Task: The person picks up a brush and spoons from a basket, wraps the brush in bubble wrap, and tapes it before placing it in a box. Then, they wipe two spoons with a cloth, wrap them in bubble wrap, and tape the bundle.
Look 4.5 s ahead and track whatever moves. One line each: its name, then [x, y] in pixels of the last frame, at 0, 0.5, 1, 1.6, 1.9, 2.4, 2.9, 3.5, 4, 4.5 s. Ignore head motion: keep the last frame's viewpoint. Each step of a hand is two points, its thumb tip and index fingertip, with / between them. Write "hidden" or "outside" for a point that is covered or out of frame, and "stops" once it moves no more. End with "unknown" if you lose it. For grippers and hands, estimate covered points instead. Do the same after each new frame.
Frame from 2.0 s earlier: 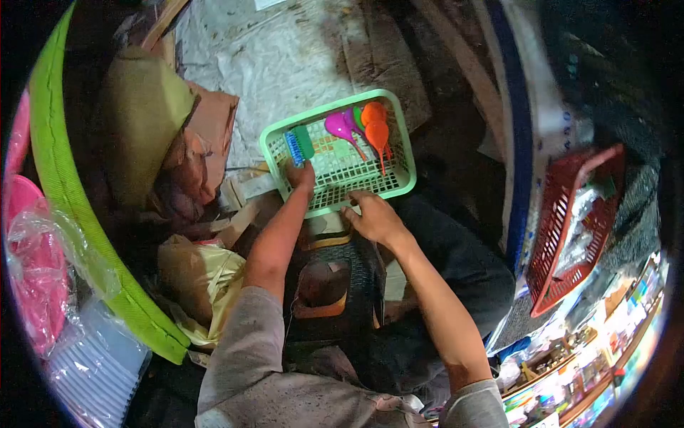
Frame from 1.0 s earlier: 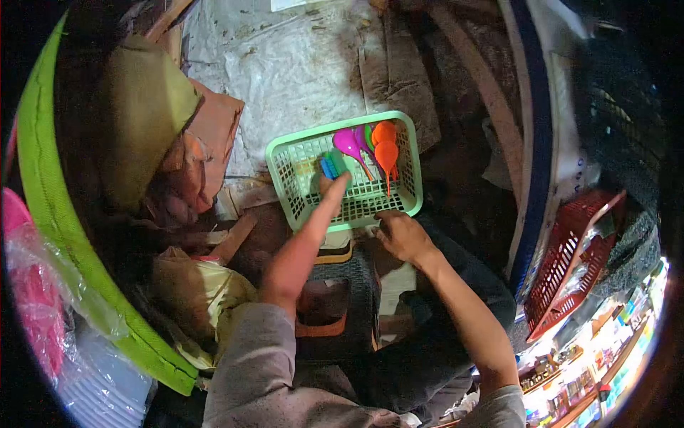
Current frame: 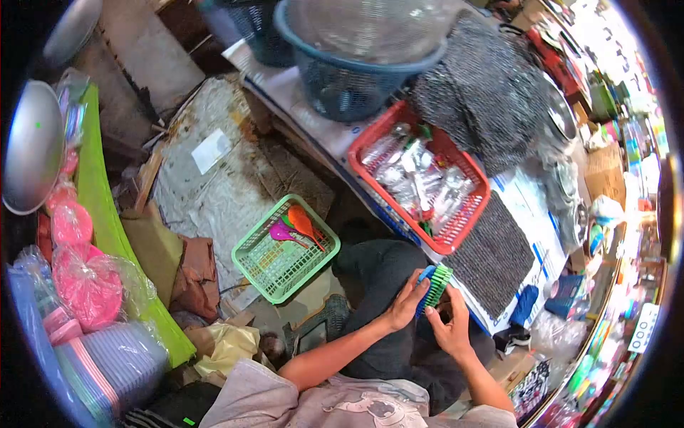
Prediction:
green and blue scrub brush: [434, 287] [468, 334] [461, 341] [498, 297] [491, 290] [489, 288] [490, 286] [492, 287] [492, 298] [498, 300]
small black bubble wrap sheet: [493, 255] [493, 255] [493, 255] [493, 255] [493, 255] [493, 255] [493, 255] [493, 255] [493, 255] [496, 270]
left hand: [425, 279]/[437, 277] [468, 323]/[471, 320] [463, 330]/[465, 327] [472, 291]/[479, 282] [470, 286]/[473, 281] [474, 285]/[478, 280] [480, 293]/[492, 286] [485, 292]/[492, 289] [488, 305]/[497, 300] [485, 299]/[493, 294]
right hand: [426, 311]/[444, 283] [461, 351]/[477, 331] [458, 357]/[469, 337] [496, 310]/[510, 296] [491, 303]/[503, 287] [486, 303]/[497, 293] [481, 295]/[494, 284] [484, 297]/[499, 281] [484, 300]/[497, 286] [487, 313]/[494, 305]

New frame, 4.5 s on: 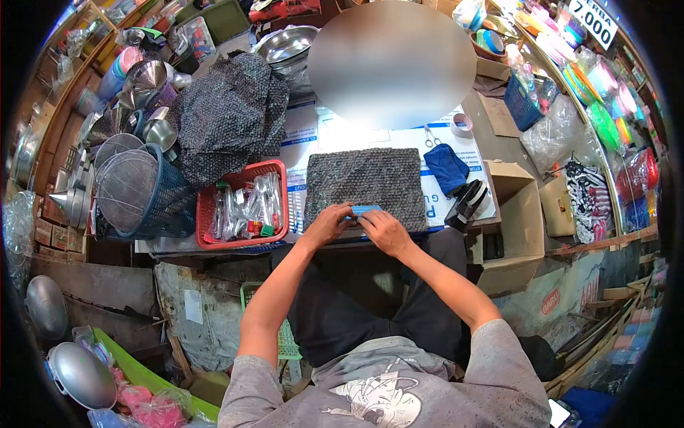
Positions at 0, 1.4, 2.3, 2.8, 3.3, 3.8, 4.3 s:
small black bubble wrap sheet: [364, 188] [361, 194] [364, 198] [362, 208] [364, 217] [366, 227] [369, 225]
left hand: [352, 223]/[354, 214] [351, 229]/[354, 204] [352, 190]/[351, 187] [349, 211]/[353, 199] [355, 223]/[358, 216] [355, 240]/[358, 223] [355, 241]/[360, 225]
right hand: [368, 229]/[363, 219] [361, 216]/[359, 206] [365, 218]/[360, 211] [364, 209]/[365, 206] [366, 228]/[364, 216] [367, 237]/[365, 225] [466, 207]/[472, 209]

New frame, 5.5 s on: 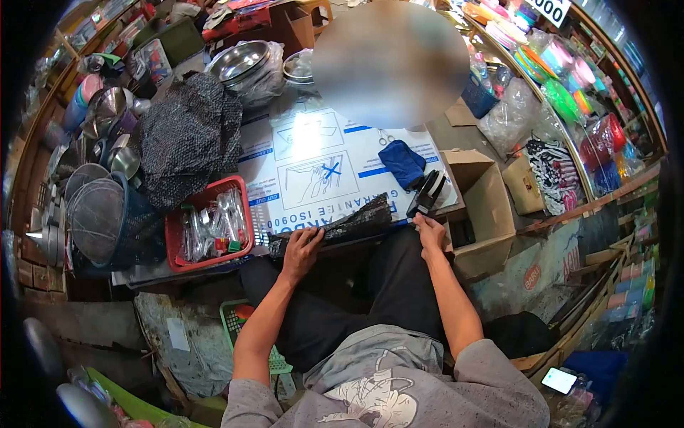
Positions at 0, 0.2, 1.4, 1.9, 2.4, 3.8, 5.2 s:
small black bubble wrap sheet: [333, 230] [332, 232] [326, 233] [325, 235] [326, 235] [362, 204] [326, 208]
left hand: [318, 244]/[322, 231] [319, 245]/[322, 232] [313, 246]/[318, 236] [315, 247]/[319, 234] [315, 247]/[323, 233] [325, 236]/[321, 213] [321, 244]/[320, 241]
right hand: [414, 216]/[414, 217] [406, 216]/[406, 217] [324, 233]/[335, 225] [323, 237]/[336, 234] [325, 238]/[334, 236] [341, 232]/[343, 219] [341, 241]/[343, 228]

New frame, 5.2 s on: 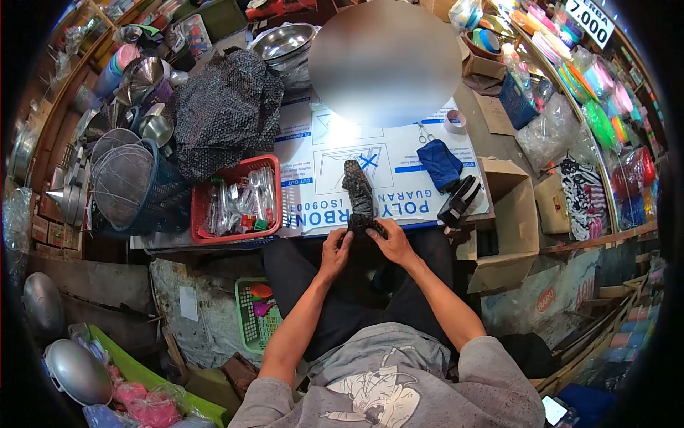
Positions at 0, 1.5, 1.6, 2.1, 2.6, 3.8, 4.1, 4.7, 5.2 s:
left hand: [349, 234]/[349, 231] [351, 224]/[355, 225] [352, 222]/[354, 219] [358, 215]/[352, 213] [368, 226]/[362, 210] stops
right hand: [370, 234]/[374, 221] [368, 219]/[369, 213] [368, 219]/[370, 215] [368, 211]/[371, 208] [368, 206]/[373, 208] [455, 215]/[453, 219] [449, 220]/[448, 224] [436, 220]/[436, 220] [364, 207]/[364, 203]

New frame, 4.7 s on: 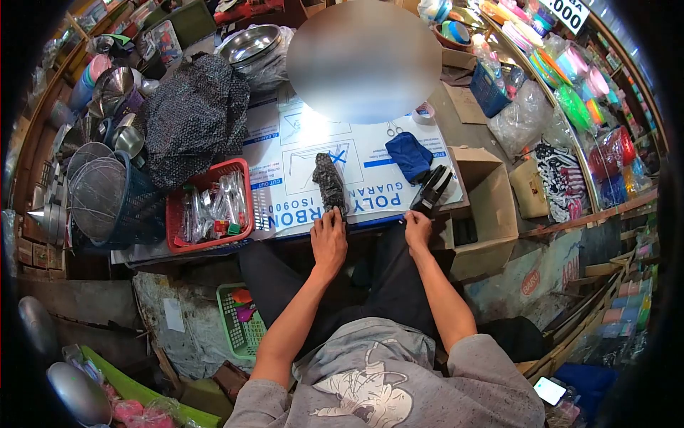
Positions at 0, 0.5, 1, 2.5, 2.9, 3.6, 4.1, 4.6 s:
left hand: [343, 224]/[336, 208] [341, 225]/[333, 210] [340, 223]/[333, 209] [338, 222]/[333, 207] [327, 204]/[310, 197] [319, 199]/[322, 198] [312, 193]/[309, 182] [326, 199]/[315, 184]
right hand: [408, 212]/[409, 212] [333, 204]/[334, 200] [334, 205]/[336, 199] [331, 193]/[346, 189] [330, 196]/[338, 187] [329, 198]/[328, 196] [332, 195]/[333, 186] [336, 189]/[344, 185]

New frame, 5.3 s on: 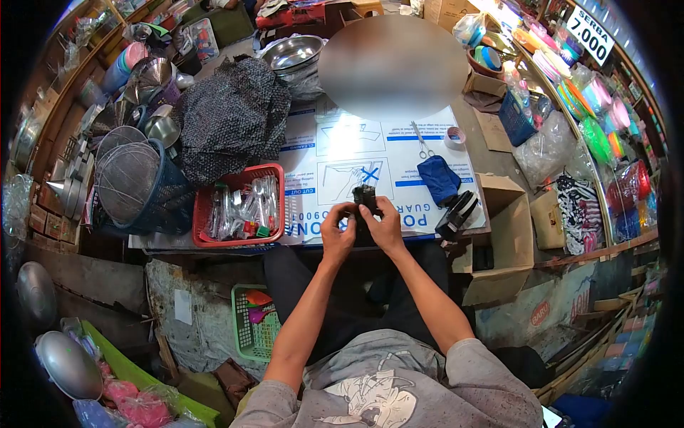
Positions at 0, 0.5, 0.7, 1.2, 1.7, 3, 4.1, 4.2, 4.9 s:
small black bubble wrap sheet: [363, 211] [360, 218] [361, 224] [362, 227] [367, 229] hidden [370, 232] stops
left hand: [356, 217]/[351, 201] [362, 225]/[352, 197] [360, 233]/[358, 204] [355, 228]/[359, 218] [361, 230]/[365, 213] unknown
right hand: [362, 210]/[366, 200] [373, 216]/[363, 203] [373, 230]/[364, 220] [373, 234]/[365, 222] [384, 246]/[373, 229] [454, 228]/[454, 229] [443, 234]/[444, 234] [440, 233]/[442, 232] [370, 225]/[371, 231]

